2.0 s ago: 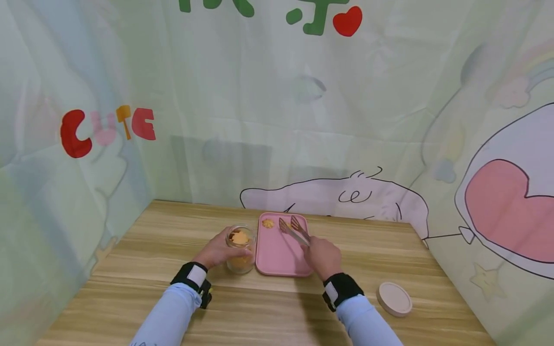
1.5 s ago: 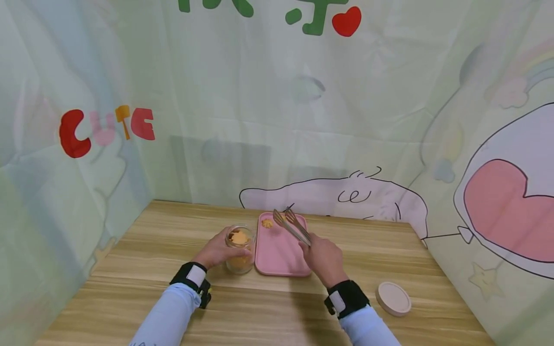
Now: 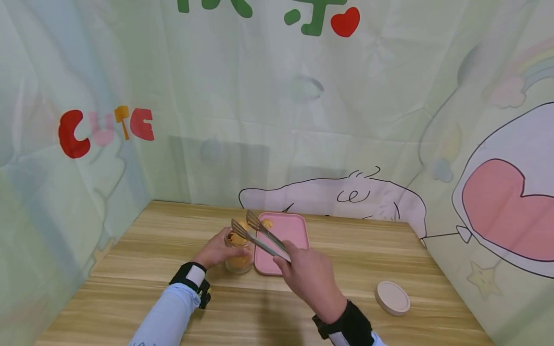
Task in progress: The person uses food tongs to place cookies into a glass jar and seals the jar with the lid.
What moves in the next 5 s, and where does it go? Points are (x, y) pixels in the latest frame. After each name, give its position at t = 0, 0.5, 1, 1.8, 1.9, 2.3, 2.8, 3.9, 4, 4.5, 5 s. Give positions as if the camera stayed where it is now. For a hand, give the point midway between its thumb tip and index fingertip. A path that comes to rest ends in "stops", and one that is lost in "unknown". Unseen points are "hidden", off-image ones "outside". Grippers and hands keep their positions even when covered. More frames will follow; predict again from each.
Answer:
metal food tongs: (264, 240) (263, 240) (268, 236) (280, 230) (281, 229) (287, 228) (288, 228) (281, 231) (281, 231) (284, 233) (290, 240)
small golden cookie: (243, 225) (239, 239) hidden hidden hidden hidden hidden hidden hidden hidden hidden
small golden cookie: (267, 224) (267, 224) (267, 224) (267, 224) (267, 224) (267, 224) (267, 224) (267, 224) (267, 224) (271, 223) (277, 230)
right hand: (285, 252) (284, 251) (287, 247) (296, 242) (297, 242) (301, 242) (301, 241) (293, 242) (293, 242) (296, 245) (302, 251)

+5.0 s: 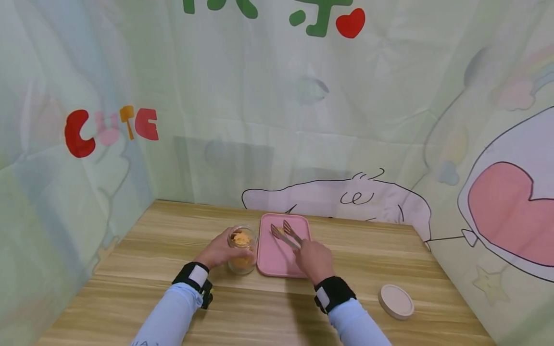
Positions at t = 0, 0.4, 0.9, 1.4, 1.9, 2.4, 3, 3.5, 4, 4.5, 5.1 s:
metal food tongs: (293, 241) (297, 245) (299, 238) (293, 232) (284, 232) (270, 243) (276, 238) (290, 231) (307, 234) (306, 243) (303, 248)
small golden cookie: (280, 231) (283, 234) (284, 223) (275, 215) (264, 215) (250, 225) (243, 239) hidden hidden hidden hidden
right hand: (305, 253) (309, 258) (312, 252) (307, 244) (299, 246) (288, 255) (294, 250) (305, 242) (322, 244) (319, 256) (313, 267)

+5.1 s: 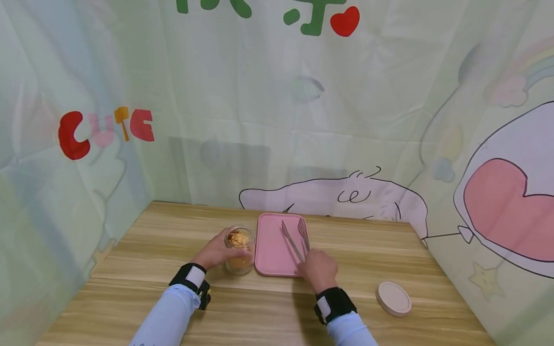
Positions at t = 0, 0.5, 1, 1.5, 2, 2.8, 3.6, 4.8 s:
metal food tongs: (299, 247) (308, 253) (301, 251) stops
glass cookie jar: (239, 251) (239, 251) (239, 251) (239, 251) (239, 254) (250, 264) (271, 277) (271, 278)
round white jar lid: (395, 299) (395, 299) (395, 299) (395, 299) (389, 293) (356, 266) (295, 270) (285, 270)
left hand: (249, 239) (250, 240) (249, 240) (250, 241) (247, 244) (264, 259) (289, 278) (292, 280)
right hand: (310, 266) (317, 264) (350, 258) (385, 285) (386, 289) (357, 255) (295, 263) (287, 258)

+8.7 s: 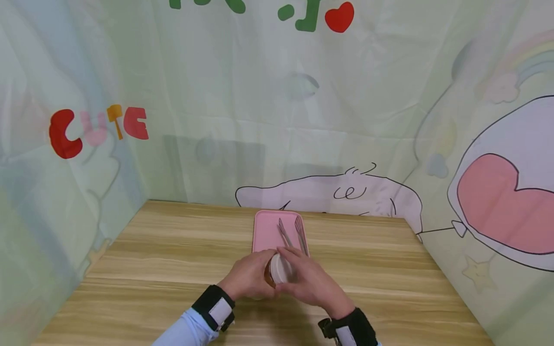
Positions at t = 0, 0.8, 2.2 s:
right hand: (282, 265) (286, 257) (300, 246)

